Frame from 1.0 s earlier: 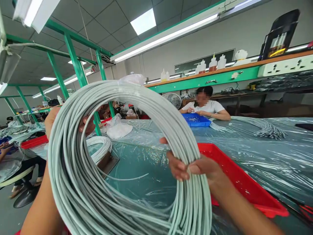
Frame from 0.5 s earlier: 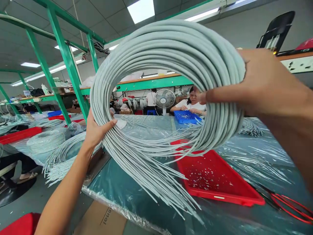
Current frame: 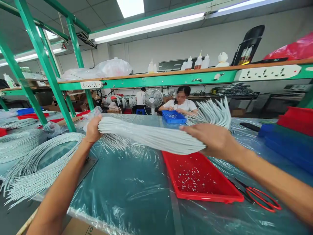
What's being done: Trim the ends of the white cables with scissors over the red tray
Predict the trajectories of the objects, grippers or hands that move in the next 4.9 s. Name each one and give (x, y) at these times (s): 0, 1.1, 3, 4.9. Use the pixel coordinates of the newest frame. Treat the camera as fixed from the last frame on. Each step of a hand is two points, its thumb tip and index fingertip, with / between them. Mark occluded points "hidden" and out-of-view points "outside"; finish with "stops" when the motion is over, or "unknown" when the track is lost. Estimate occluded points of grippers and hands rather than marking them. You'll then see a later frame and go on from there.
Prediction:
coiled bundle of white cables: (156, 134) (143, 102) (134, 148) (128, 163)
left hand: (107, 124)/(101, 115) (106, 123)/(115, 118) unknown
right hand: (196, 134)/(180, 128) (165, 73)/(166, 62) (143, 162)/(145, 159) (155, 156)/(153, 157)

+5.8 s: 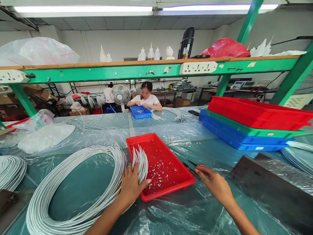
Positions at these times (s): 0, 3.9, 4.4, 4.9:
coiled bundle of white cables: (81, 189) (92, 190) stops
red tray with clippings: (157, 164) (167, 184) (169, 183) (170, 182)
left hand: (149, 180)/(138, 163) (144, 208)/(145, 209) (136, 220)/(142, 222) (153, 202)/(158, 205)

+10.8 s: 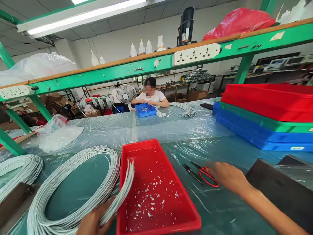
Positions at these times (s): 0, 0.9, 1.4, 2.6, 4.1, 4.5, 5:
red-handled scissors: (205, 174) (202, 173) (194, 168) (156, 195) (159, 204) stops
single white cable: hidden (116, 213) (116, 210) (123, 209) (122, 214) (123, 217) (121, 211)
left hand: (113, 214)/(118, 198) (116, 181)/(112, 171) (133, 179)/(132, 181) (143, 186)/(150, 188) (145, 199)/(150, 195) (149, 197)/(152, 203) (143, 193)/(146, 189)

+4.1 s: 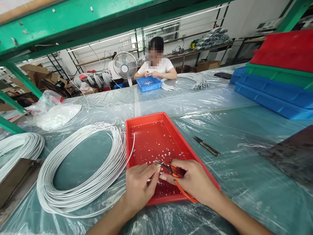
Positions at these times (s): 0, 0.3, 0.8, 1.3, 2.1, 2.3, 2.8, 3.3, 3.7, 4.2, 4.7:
red-handled scissors: (178, 178) (180, 180) (181, 179) (183, 164) (167, 197) (169, 195) (169, 195) (168, 194) (167, 193) (169, 187) (163, 180)
single white cable: (130, 186) (131, 189) (129, 184) (130, 178) (118, 156) (119, 156) (119, 157) (118, 157) (119, 157) (120, 160) (117, 161)
left hand: (157, 171)/(162, 167) (163, 170)/(166, 176) (154, 166)/(158, 162) (160, 175)/(164, 175) (140, 155)/(145, 161) (142, 156)/(147, 161) (143, 157)/(149, 160) (140, 157)/(149, 160) (142, 158)/(149, 160) (139, 157)/(147, 161) (140, 160)/(149, 165)
right hand: (163, 176)/(184, 176) (164, 176)/(187, 177) (163, 177)/(178, 177) (162, 159)/(174, 162) (163, 191)/(164, 213) (161, 185)/(166, 210) unknown

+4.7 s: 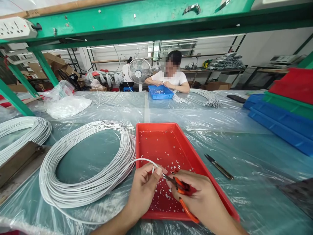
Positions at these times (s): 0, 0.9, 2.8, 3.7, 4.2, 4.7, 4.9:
red-handled scissors: (182, 193) (179, 187) (173, 190) (182, 188) (179, 204) stops
single white cable: (132, 162) (130, 164) (129, 170) (132, 154) stops
left hand: (162, 167)/(169, 174) (159, 166)/(166, 168) (161, 172)/(165, 181) (155, 160)/(160, 166) stops
right hand: (174, 186)/(179, 195) (166, 182)/(172, 191) (170, 186)/(167, 191) (166, 182)/(180, 187) (174, 194)/(177, 219) (170, 190)/(176, 218) (171, 191)/(177, 219)

